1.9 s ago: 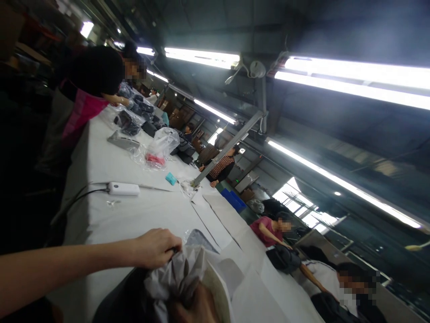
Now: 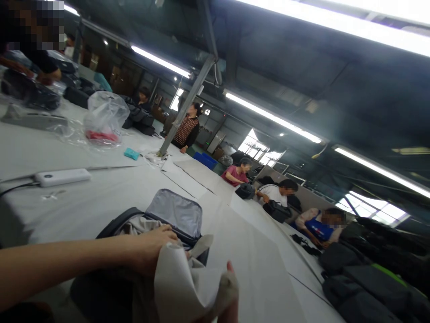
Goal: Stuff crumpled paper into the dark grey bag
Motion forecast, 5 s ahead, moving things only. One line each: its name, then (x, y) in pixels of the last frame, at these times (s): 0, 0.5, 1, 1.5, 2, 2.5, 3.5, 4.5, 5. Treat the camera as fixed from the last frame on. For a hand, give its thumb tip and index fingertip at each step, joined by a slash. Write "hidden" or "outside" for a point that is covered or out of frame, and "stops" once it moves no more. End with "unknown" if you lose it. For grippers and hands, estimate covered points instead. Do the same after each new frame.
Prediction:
crumpled light grey paper: hidden (173, 260) (178, 245) (171, 246) (167, 241) (166, 249) (178, 261) (166, 259) (172, 263)
dark grey bag: (138, 278) (141, 271) (144, 266) (142, 258) (147, 251) (141, 270) (153, 274) (157, 265) (165, 263)

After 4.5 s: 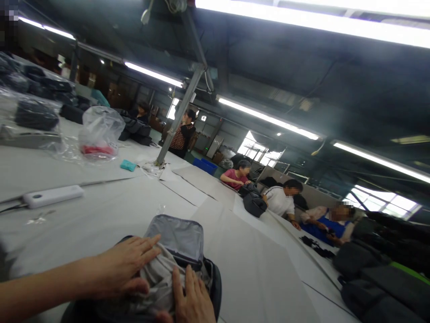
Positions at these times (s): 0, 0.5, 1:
crumpled light grey paper: (159, 283) (168, 286) (150, 277)
left hand: (136, 285)/(157, 258) (132, 303)/(149, 261) (171, 318)/(201, 293)
right hand: (157, 306)/(173, 269) (194, 235)/(205, 227) (194, 239)/(199, 239)

